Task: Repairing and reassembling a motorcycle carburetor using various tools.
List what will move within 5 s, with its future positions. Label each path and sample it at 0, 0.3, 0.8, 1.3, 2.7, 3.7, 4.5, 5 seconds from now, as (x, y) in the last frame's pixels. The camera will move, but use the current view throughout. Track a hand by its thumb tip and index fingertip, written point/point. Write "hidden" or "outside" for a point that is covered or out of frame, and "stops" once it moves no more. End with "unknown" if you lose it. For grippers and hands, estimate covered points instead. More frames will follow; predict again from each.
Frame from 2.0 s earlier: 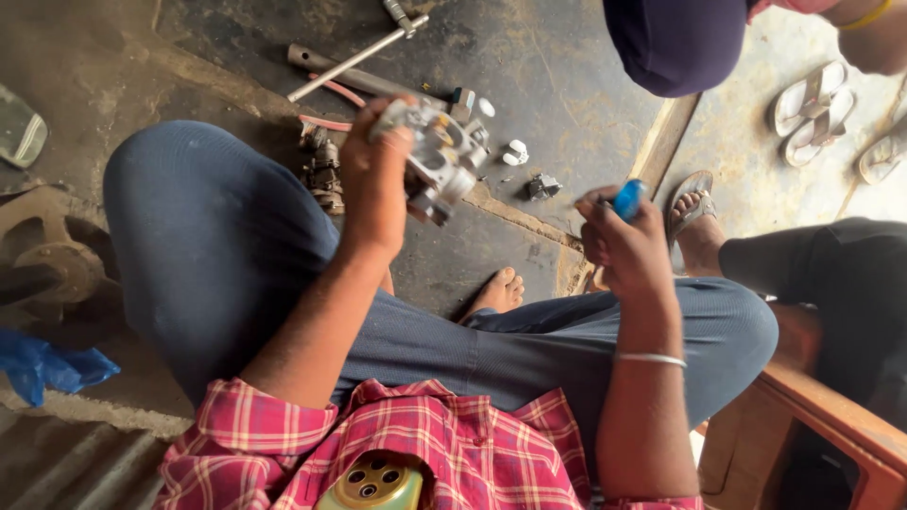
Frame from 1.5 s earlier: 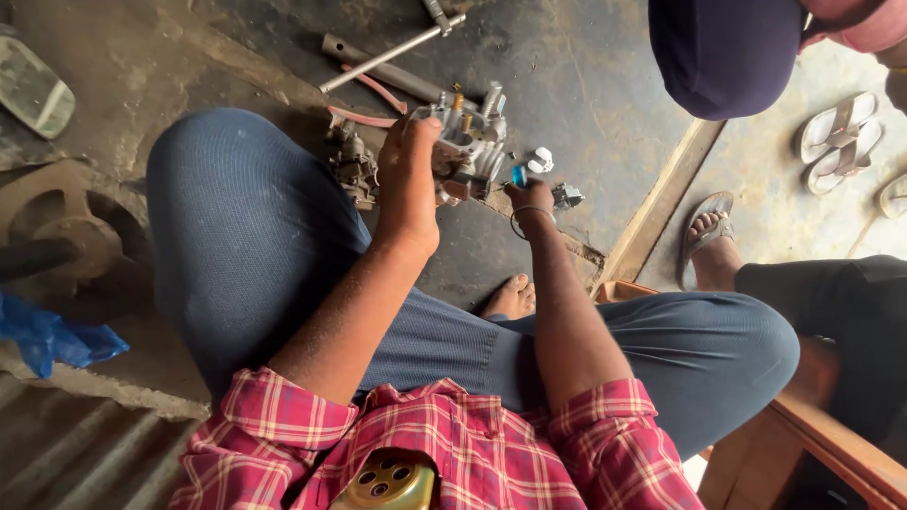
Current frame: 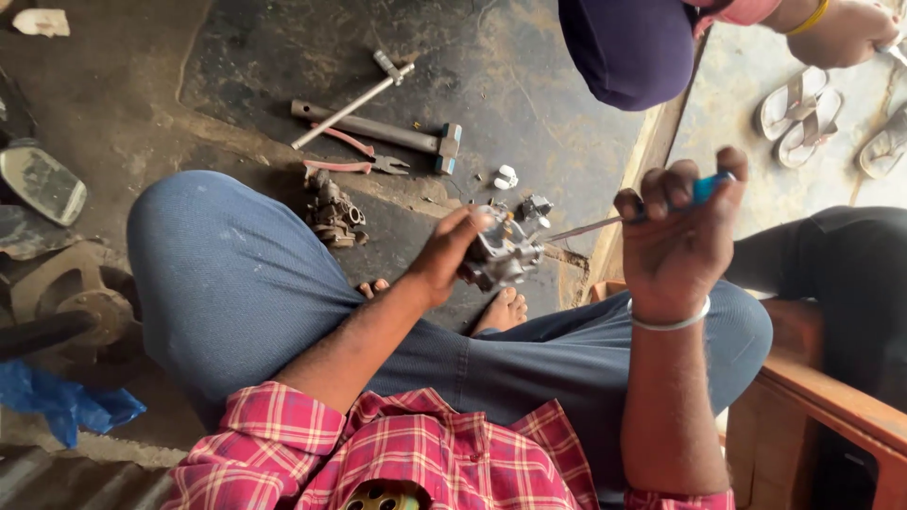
silver carburetor body: (503, 251) (522, 278) (521, 285) (521, 293) stops
blue-handled screwdriver: (655, 204) (692, 249) (670, 278) (672, 281) (677, 279) (673, 277) (664, 263) (659, 272)
left hand: (483, 217)/(492, 219) (531, 262)/(529, 242) (537, 277)/(523, 244) (539, 279)/(530, 255) (542, 279)/(529, 256) (540, 279)/(530, 259) (531, 258)/(525, 258) (531, 265)/(528, 263)
right hand: (740, 190)/(718, 161) (849, 238)/(742, 257) (822, 270)/(725, 291) (807, 258)/(725, 295) (820, 261)/(734, 291) (812, 257)/(727, 292) (819, 258)/(733, 259) (820, 255)/(734, 272)

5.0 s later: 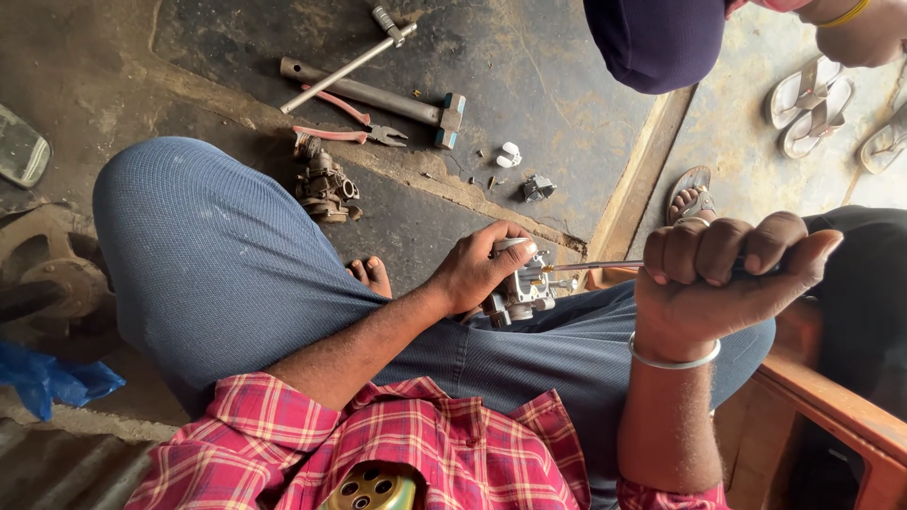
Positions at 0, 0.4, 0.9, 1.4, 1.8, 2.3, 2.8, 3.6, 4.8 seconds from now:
silver carburetor body: (520, 283) (521, 291) (528, 292) (529, 290) (528, 290) (529, 284) (507, 242) stops
blue-handled screwdriver: (666, 264) (665, 271) (685, 246) (683, 245) (681, 247) (697, 240) (612, 229) (592, 237) (597, 236)
left hand: (531, 249)/(526, 245) (530, 251)/(532, 253) (533, 247)/(537, 259) (535, 244)/(540, 257) (533, 242)/(533, 261) (532, 237)/(533, 252) (512, 207)/(502, 198) (520, 213)/(512, 205) (523, 214)/(514, 204)
right hand: (837, 254)/(746, 267) (846, 257)/(757, 278) (829, 243)/(764, 227) (811, 258)/(765, 231) (801, 266)/(769, 232) (842, 252)/(789, 217) (581, 209)/(587, 215) (543, 239)/(541, 221) (541, 234)/(547, 222)

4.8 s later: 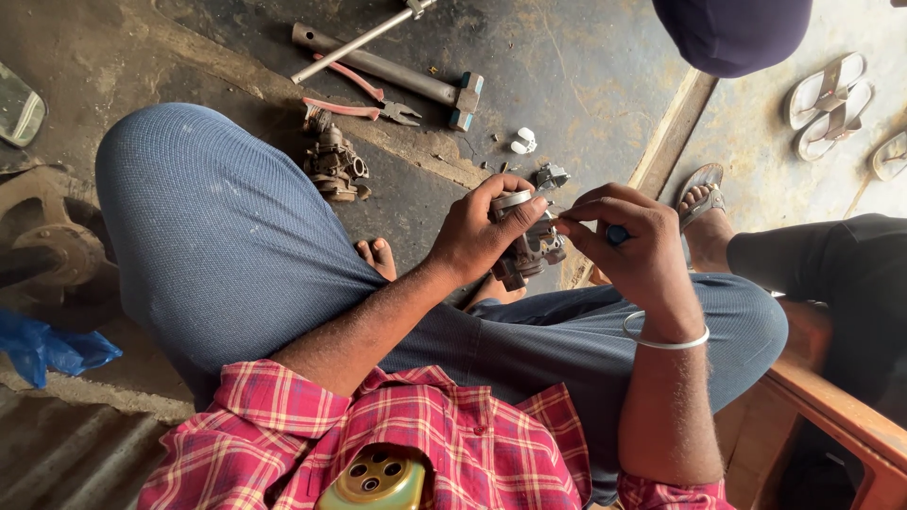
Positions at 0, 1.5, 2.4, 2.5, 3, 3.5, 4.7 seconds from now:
silver carburetor body: (524, 239) (468, 174) (451, 156) (450, 156) (548, 306) (423, 261) (263, 126)
blue-handled screwdriver: (616, 234) (717, 221) (663, 194) (661, 198) (567, 214) (427, 143) (178, 15)
left hand: (540, 207)/(529, 195) (491, 147)/(470, 131) (455, 110)/(442, 102) (450, 108)/(448, 102) (574, 291)/(563, 266) (426, 261)/(450, 197) (158, 104)/(260, 57)
right hand: (558, 229)/(566, 216) (670, 186)/(672, 183) (658, 173)/(664, 141) (672, 173)/(672, 132) (589, 196)/(571, 166) (525, 141)/(513, 137) (408, 114)/(411, 101)

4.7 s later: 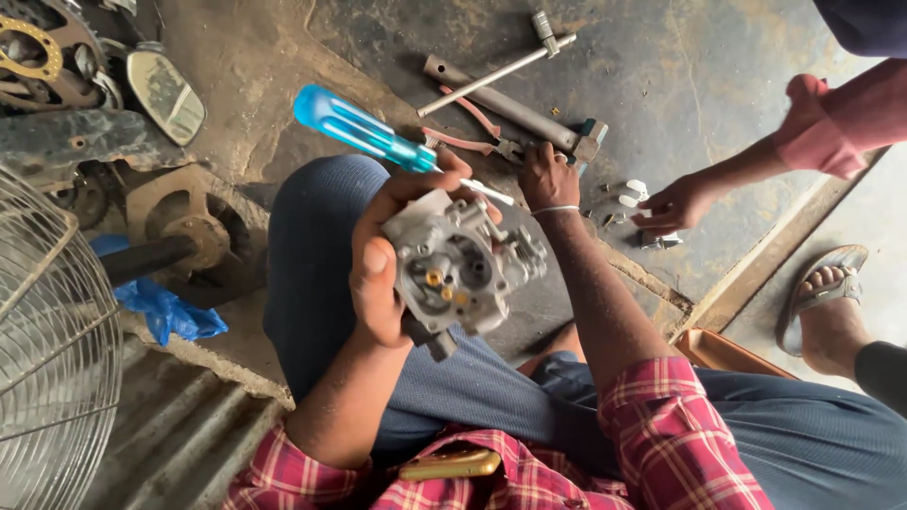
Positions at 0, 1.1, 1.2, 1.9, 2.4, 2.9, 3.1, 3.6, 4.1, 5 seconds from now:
silver carburetor body: (456, 266) (451, 265) (461, 270) (575, 216) (556, 235) (555, 237) (555, 237) (555, 239) (561, 243) (562, 244)
blue-handled screwdriver: (401, 150) (384, 170) (394, 175) (623, 157) (600, 201) (604, 209) (602, 209) (603, 213) (608, 219) (608, 219)
pink-handled pliers: (482, 137) (558, 185) (540, 207) (660, 345) (569, 320) (572, 328) (571, 327) (567, 323) (569, 318) (564, 315)
left hand: (375, 251)/(457, 181) (368, 238)/(437, 181) (380, 245)/(443, 186) (589, 236)/(594, 183) (566, 259)/(568, 217) (564, 264)/(566, 220) (564, 265)/(566, 220) (562, 264)/(568, 223) (569, 266)/(580, 225) (564, 266)/(588, 229)
right hand: (526, 166)/(532, 154) (550, 215)/(546, 198) (549, 223)/(538, 225) (657, 408)/(642, 348) (586, 379)/(568, 339) (597, 397)/(567, 339) (596, 397)/(565, 341) (590, 389)/(550, 351) (585, 395)/(553, 330) (571, 377)/(557, 360)

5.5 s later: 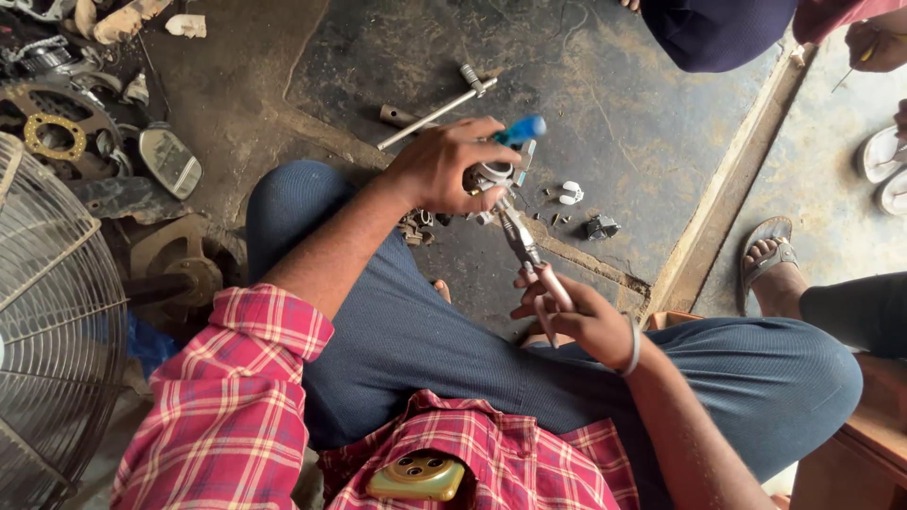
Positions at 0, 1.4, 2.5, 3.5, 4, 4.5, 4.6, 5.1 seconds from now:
silver carburetor body: (489, 183) (548, 232) (552, 235) (548, 231) (547, 232) (546, 231) (546, 232) (542, 223)
blue-handled screwdriver: (513, 136) (511, 171) (510, 173) (500, 174) (499, 174) (499, 174) (498, 174) (489, 172)
pink-handled pliers: (531, 264) (523, 296) (523, 296) (515, 291) (514, 292) (515, 290) stops
left hand: (498, 193)/(510, 158) (534, 217)/(548, 191) (536, 224)/(550, 195) (521, 222)/(543, 191) (521, 221)/(543, 192) (519, 221)/(541, 191) (518, 221)/(540, 191) (511, 218)/(530, 185)
right hand: (549, 327)/(522, 285) (495, 366)/(506, 330) (487, 364)/(507, 343) (475, 356)/(491, 340) (478, 354)/(490, 339) (471, 353)/(490, 339) (473, 353)/(493, 338) (503, 333)/(469, 307)

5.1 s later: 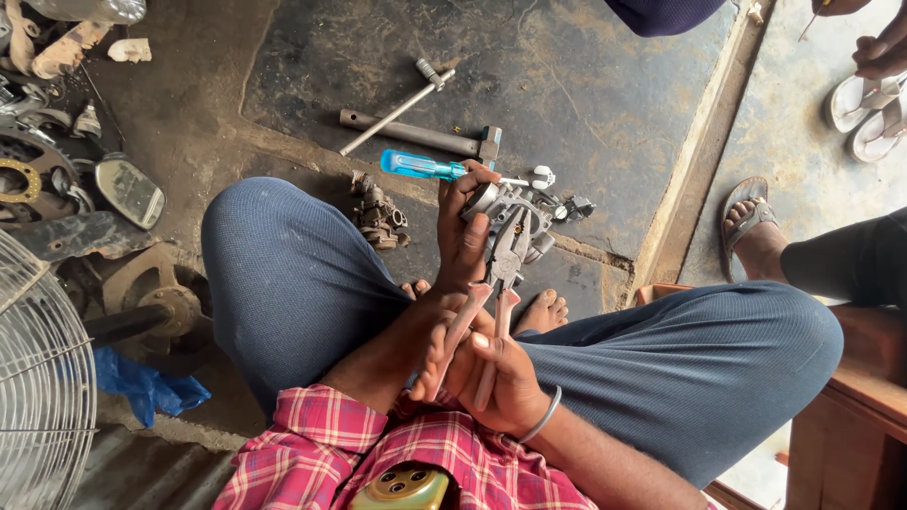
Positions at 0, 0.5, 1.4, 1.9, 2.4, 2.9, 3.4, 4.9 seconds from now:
silver carburetor body: (510, 220) (512, 220) (514, 222) (519, 220) (524, 218) (546, 226) (543, 222) (498, 248)
blue-handled screwdriver: (451, 171) (452, 172) (455, 171) (458, 172) (457, 169) (442, 159) (488, 186) hidden
pink-handled pliers: (495, 286) (496, 285) (497, 286) (501, 286) (511, 283) (561, 285) (547, 289) (479, 302)
left hand: (478, 217)/(496, 180) (480, 215)/(495, 179) (480, 215)/(498, 180) (482, 214)/(502, 182) (488, 218)/(502, 178) (483, 187)/(488, 181) (485, 210)/(509, 214) (472, 211)/(510, 221)
right hand: (480, 337)/(446, 313) (510, 316)/(449, 334) (473, 344)/(466, 340) (489, 351)/(471, 340) (503, 358)/(487, 341) (553, 360)/(543, 344) (542, 367)/(517, 353) (486, 354)/(464, 312)

